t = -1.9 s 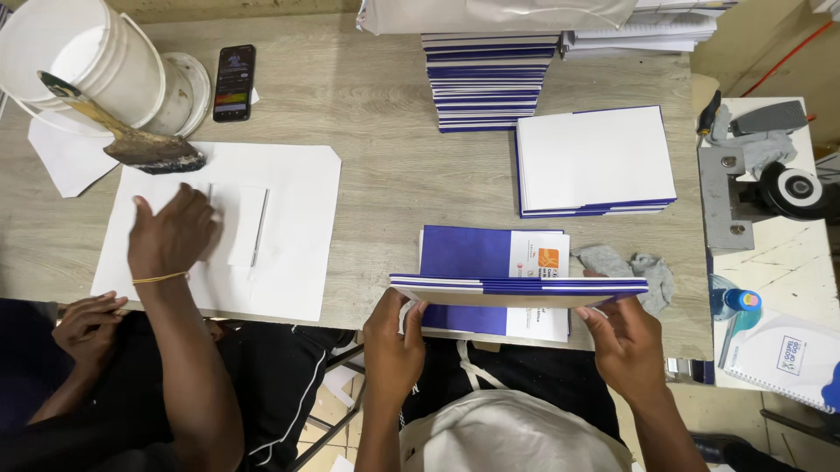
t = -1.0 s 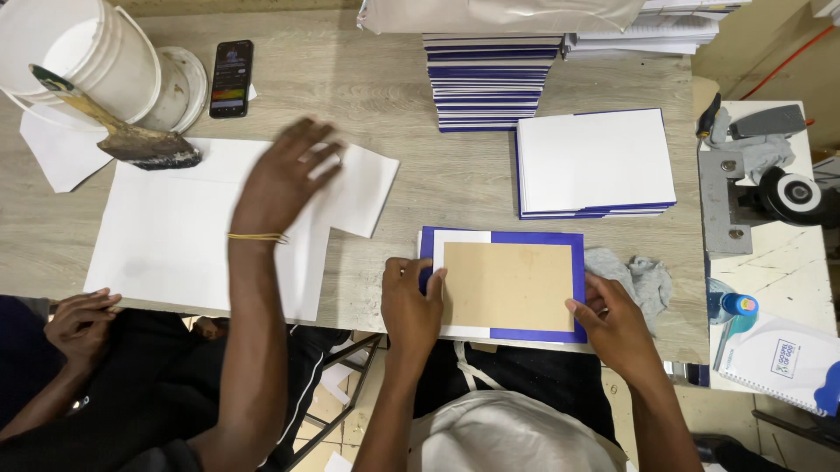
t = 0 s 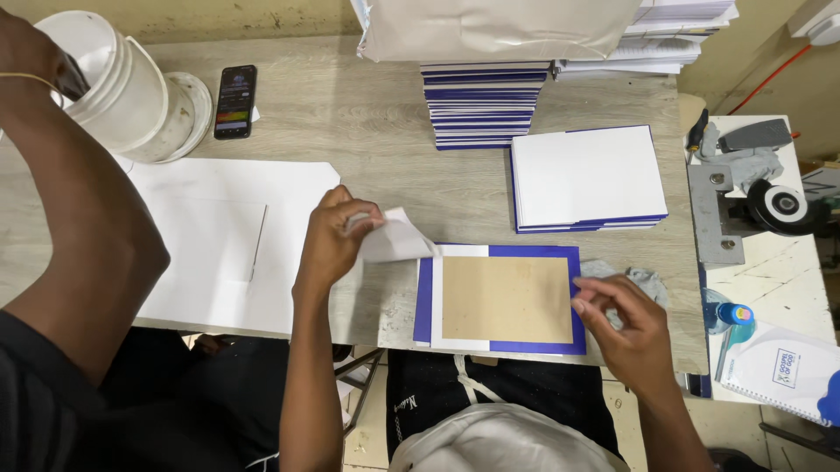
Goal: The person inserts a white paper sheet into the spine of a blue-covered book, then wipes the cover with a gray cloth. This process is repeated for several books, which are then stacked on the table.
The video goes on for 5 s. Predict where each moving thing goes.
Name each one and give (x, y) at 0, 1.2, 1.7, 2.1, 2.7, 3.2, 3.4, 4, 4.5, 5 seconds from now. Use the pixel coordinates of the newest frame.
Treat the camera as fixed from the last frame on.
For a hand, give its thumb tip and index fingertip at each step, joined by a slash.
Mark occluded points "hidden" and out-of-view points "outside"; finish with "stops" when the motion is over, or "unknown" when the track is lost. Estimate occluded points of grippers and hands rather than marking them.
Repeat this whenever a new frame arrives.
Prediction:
blue and white book cover: (507, 299) (507, 299) (507, 299) (538, 318) (542, 317) (557, 336) (555, 337) (548, 339) (534, 335) (496, 322)
white paper sheet: (398, 239) (515, 316) (515, 310) (513, 310) (520, 325) (540, 347) (540, 349) (531, 358) (529, 354) (492, 326)
left hand: (381, 220)/(383, 221) (434, 283)/(433, 285) (449, 281)/(434, 269) (455, 279)/(433, 261) (438, 285)/(433, 261) (447, 303)/(445, 276) (444, 304)/(446, 293) (426, 306)/(439, 303) (435, 313)/(442, 305) (392, 299)/(398, 305)
right hand: (576, 307)/(575, 284) (589, 279)/(591, 282) (572, 287)/(581, 264) (572, 282)/(583, 264) (608, 286)/(602, 278) (633, 289)/(628, 302) (636, 292)/(632, 307) (628, 304)/(628, 316) (625, 292)/(625, 317) (577, 318)/(602, 346)

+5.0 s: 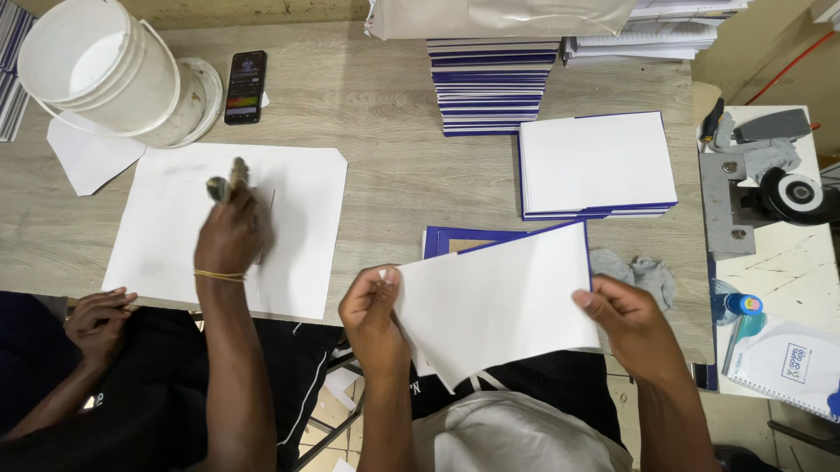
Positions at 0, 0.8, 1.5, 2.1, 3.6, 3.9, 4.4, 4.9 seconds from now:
blue and white book cover: (496, 295) (506, 273) (513, 278) (513, 278) (513, 278) (513, 278) (522, 276) (593, 168)
white paper sheet: (492, 302) (506, 272) (512, 278) (512, 278) (512, 278) (512, 278) (522, 276) hidden
gray cloth: (637, 275) (637, 275) (394, 284) (437, 228) (631, 305) (648, 275) stops
left hand: (394, 273)/(399, 279) (435, 306)/(435, 331) (562, 331)/(559, 283) (581, 337)/(547, 283) (411, 258)/(454, 241) (372, 245)/(403, 217) (488, 233)/(447, 204) (531, 158)/(517, 149)
right hand: (578, 296)/(602, 324) (624, 294)/(610, 283) (447, 305)/(434, 308) (484, 243)/(485, 240) (659, 325)/(676, 293) (587, 280)/(602, 264) (592, 274)/(604, 258) (653, 180)/(661, 177)

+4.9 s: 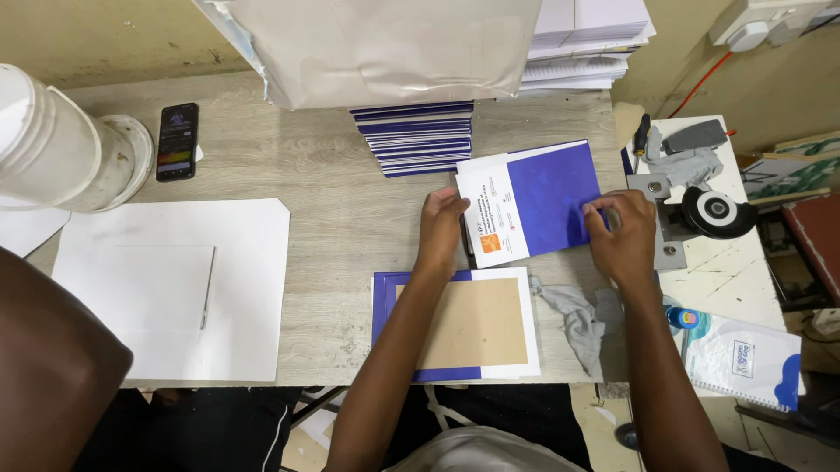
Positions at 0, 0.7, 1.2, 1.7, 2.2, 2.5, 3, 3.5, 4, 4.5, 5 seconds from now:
blue and white book cover: (530, 203) (573, 205) (523, 218) (522, 214) (524, 220) (424, 313) (355, 347) (324, 348) (295, 344) stops
stack of paper-lined book covers: (535, 212) (575, 195) (522, 204) (521, 204) (524, 209) (428, 306) (381, 327) (354, 322) (327, 322) stops
bunch of unlined book covers: (459, 324) (459, 324) (459, 324) (459, 324) (459, 324) (459, 324) (465, 327) (494, 319) (481, 330) (504, 328) (460, 337)
blue and white book cover: (462, 324) (462, 324) (462, 324) (462, 324) (462, 324) (464, 325) (466, 326) (500, 316) (490, 324) (521, 319) (486, 330)
left hand: (469, 201)/(456, 190) (536, 176)/(509, 168) (485, 213)/(457, 182) (478, 214)/(449, 198) (473, 213)/(442, 193) (358, 290)/(343, 261) (320, 339)/(333, 313) (302, 343)/(316, 310) (294, 342)/(306, 317) stops
right hand: (587, 211)/(594, 208) (609, 187)/(608, 168) (542, 220)/(577, 184) (545, 227)/(569, 209) (549, 229)/(578, 209) (621, 281)/(553, 256) (508, 315)/(514, 321) (554, 304)/(548, 303) (545, 309)/(538, 304) (562, 304)/(548, 304) (543, 310)/(535, 306)

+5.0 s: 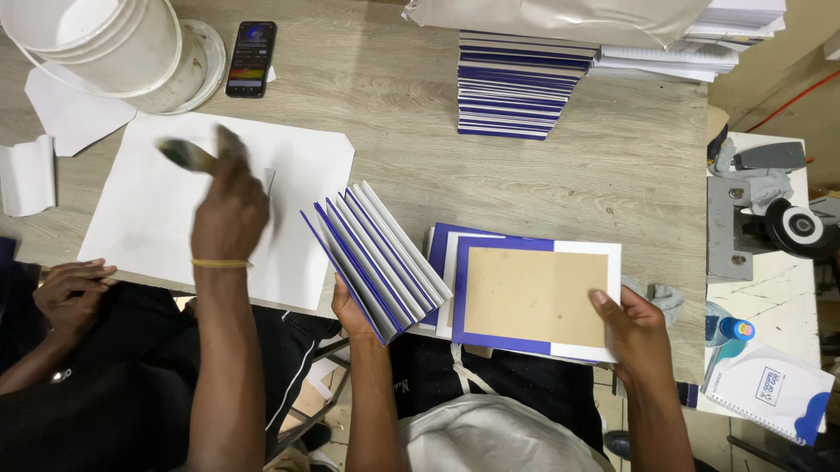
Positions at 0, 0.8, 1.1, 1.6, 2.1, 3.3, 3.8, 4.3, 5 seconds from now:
blue and white book cover: (341, 279) (347, 274) (449, 251) (650, 172) (621, 189) (626, 176) stops
stack of paper-lined book covers: (375, 262) (384, 259) (474, 243) (648, 174) (618, 192) stops
white paper sheet: hidden hidden hidden (251, 180) (251, 180) (251, 180) (251, 180) (387, 179) (371, 210)
left hand: (340, 274)/(356, 252) (343, 269)/(363, 247) (396, 228)/(397, 212) (516, 159)/(504, 151) (365, 288)/(376, 288) (377, 284)/(388, 288) (386, 157)/(377, 153) (389, 164)/(388, 166) (381, 200)/(380, 204)
right hand: (601, 288)/(591, 284) (584, 300)/(587, 293) (693, 306)/(619, 232) (700, 195)/(696, 173) (665, 194)/(681, 215) (642, 313)/(643, 306) (652, 315)/(660, 310) (652, 313)/(658, 309) (651, 315)/(652, 313)

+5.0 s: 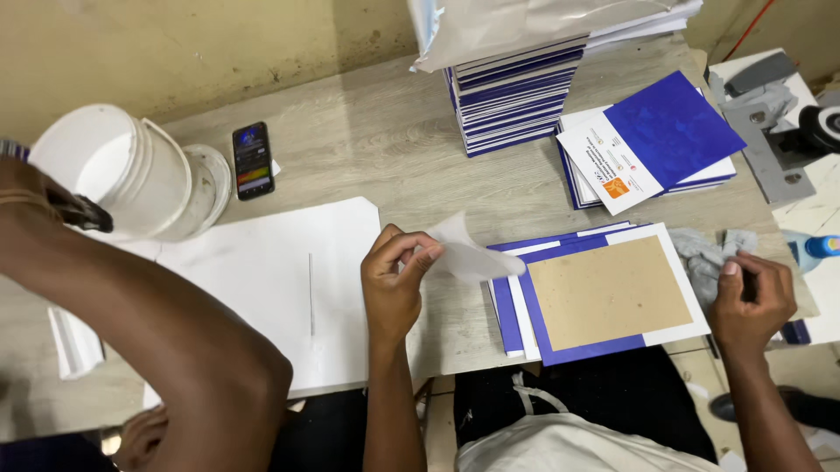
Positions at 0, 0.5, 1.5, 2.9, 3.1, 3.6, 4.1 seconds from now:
blue and white book cover: (609, 292) (609, 292) (609, 292) (596, 305) (610, 313) (632, 323) (627, 324)
white paper sheet: (470, 254) (526, 320) (664, 338) (646, 333) (680, 346) (720, 370) (715, 368)
left hand: (439, 245)/(438, 248) (486, 296)/(482, 301) (617, 358)/(607, 362) (513, 316)/(498, 292) (523, 321)/(510, 298) (539, 335)/(536, 319) (520, 325)/(529, 314)
right hand: (735, 263)/(732, 261) (727, 270)/(725, 261) (661, 345)/(653, 341) (687, 264)/(678, 260) (704, 264)/(697, 278) (732, 269)/(736, 298) (729, 272)/(723, 287)

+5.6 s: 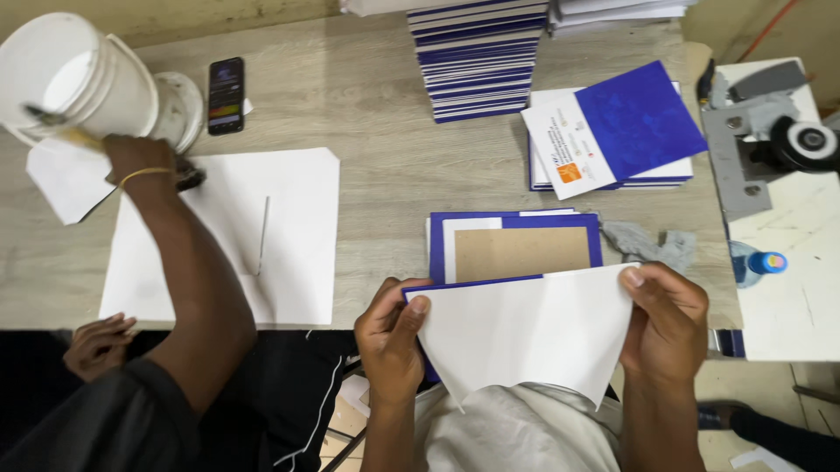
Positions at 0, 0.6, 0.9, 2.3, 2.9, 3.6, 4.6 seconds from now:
gray cloth: (648, 245) (648, 245) (648, 245) (641, 258) (499, 257) (406, 321) (519, 253)
blue and white book cover: (522, 308) (458, 291) (499, 255) (523, 282) (523, 273) stops
white paper sheet: (524, 333) (460, 295) (500, 256) (524, 282) (523, 273) stops
left hand: (421, 298)/(432, 287) (356, 279)/(370, 273) (425, 288)/(426, 266) (434, 293)/(413, 265) (543, 328)/(547, 307) (572, 330)/(575, 301) (560, 330)/(540, 339)
right hand: (630, 273)/(625, 290) (562, 304)/(578, 340) (592, 283)/(586, 315) (636, 271)/(647, 239) (538, 283)/(512, 265) (454, 325)/(449, 337) (541, 281)/(532, 273)

